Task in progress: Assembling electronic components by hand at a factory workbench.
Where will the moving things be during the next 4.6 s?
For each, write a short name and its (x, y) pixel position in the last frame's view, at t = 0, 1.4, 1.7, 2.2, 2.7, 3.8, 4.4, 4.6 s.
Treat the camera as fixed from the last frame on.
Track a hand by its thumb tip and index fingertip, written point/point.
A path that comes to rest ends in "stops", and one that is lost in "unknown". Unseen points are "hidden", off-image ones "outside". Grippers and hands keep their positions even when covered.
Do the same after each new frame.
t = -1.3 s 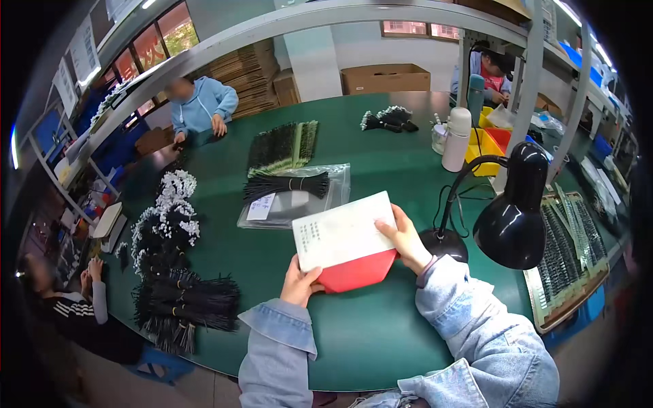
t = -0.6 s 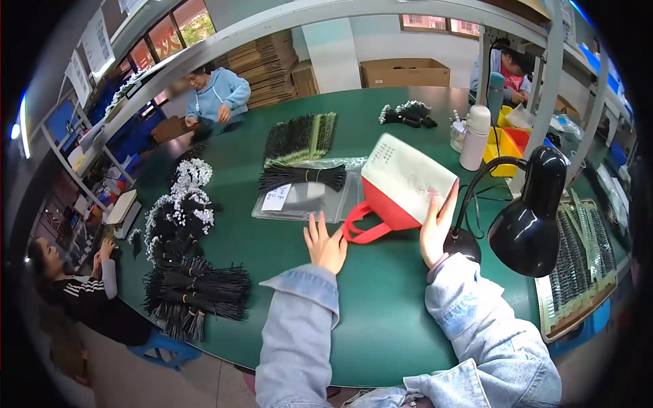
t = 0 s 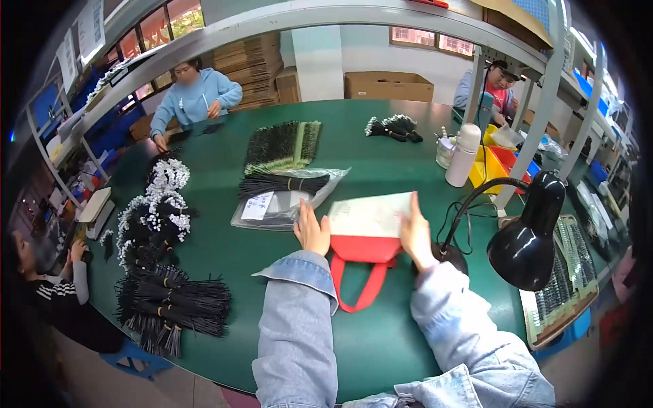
red and white tote bag: (367, 233) (354, 181) (359, 183) (357, 182) (351, 191) (356, 185) stops
clear plastic bag with label: (286, 204) (283, 201) (287, 201) (283, 197) (295, 198) (296, 197) stops
bundle of plain black wires: (287, 184) (287, 184) (287, 184) (287, 184) (287, 184) (291, 156) (397, 139) (404, 148)
left hand: (325, 219)/(310, 204) (340, 224)/(331, 227) (342, 228)/(329, 210) (306, 207)/(307, 204) (345, 224)/(341, 208) (346, 225)/(342, 214) stops
right hand: (403, 218)/(417, 192) (366, 168)/(376, 149) (360, 179)/(370, 164) (336, 188)/(344, 171) (345, 177)/(345, 174) (311, 182)/(321, 173) (401, 159)/(403, 157) (402, 172)/(406, 167)

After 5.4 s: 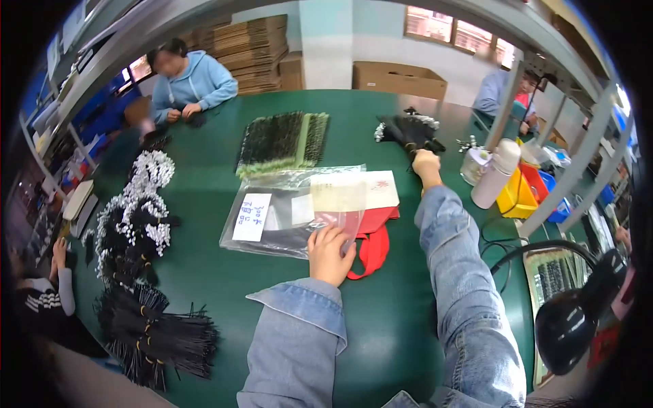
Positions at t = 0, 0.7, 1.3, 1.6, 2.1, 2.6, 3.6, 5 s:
clear plastic bag with label: (293, 212) (289, 213) (297, 213) (297, 211) (288, 215) (290, 223) stops
bundle of plain black wires: (415, 141) (439, 156) (427, 162) (433, 184) (317, 106) (297, 201) stops
black wire bundle with white connectors: (385, 133) (385, 133) (385, 133) (385, 133) (385, 133) (385, 133) (386, 217) (486, 365)
black wire bundle with white connectors: (422, 129) (422, 129) (422, 129) (422, 129) (422, 129) (425, 167) (403, 185) (513, 326)
left hand: (352, 246)/(346, 237) (349, 240)/(343, 233) (359, 239)/(352, 232) (356, 234)/(351, 228) (348, 238)/(340, 230) (350, 242)/(344, 234) (343, 235)/(339, 230) (445, 398)/(462, 386)
right hand: (417, 155)/(419, 154) (436, 163)/(444, 163) (434, 173)/(434, 171) (439, 196)/(444, 196) (365, 134)/(351, 117) (391, 180)/(401, 160) (395, 237)/(412, 229) (526, 351)/(538, 319)

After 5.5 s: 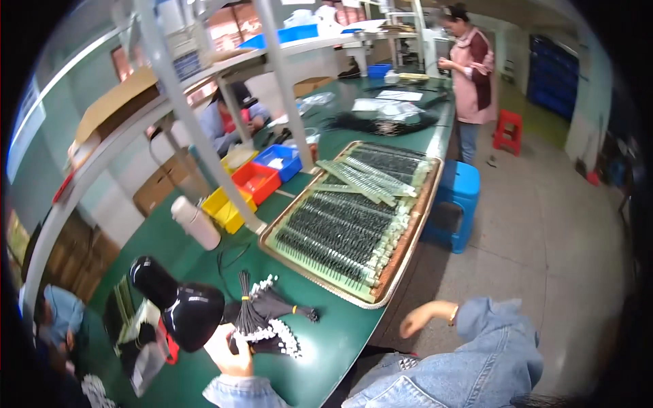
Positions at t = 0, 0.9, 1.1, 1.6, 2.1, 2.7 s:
black wire bundle with white connectors: (267, 342) (265, 340) (233, 338) (257, 360) (211, 391) (234, 393)
black wire bundle with white connectors: (278, 306) (281, 313) (290, 332) (278, 328) (270, 293) (277, 293)
black wire bundle with white connectors: (246, 311) (246, 311) (246, 311) (246, 311) (246, 311) (297, 389)
left hand: (240, 336)/(236, 330) (263, 346)/(254, 337) (242, 339)/(243, 342) (247, 375)/(241, 362) (216, 387)/(209, 366) (228, 384)/(230, 378)
right hand: (404, 339)/(400, 338) (296, 334)/(284, 327) (281, 324)/(261, 294) (302, 327)/(270, 318) (281, 303)/(267, 285) (314, 390)/(280, 378)

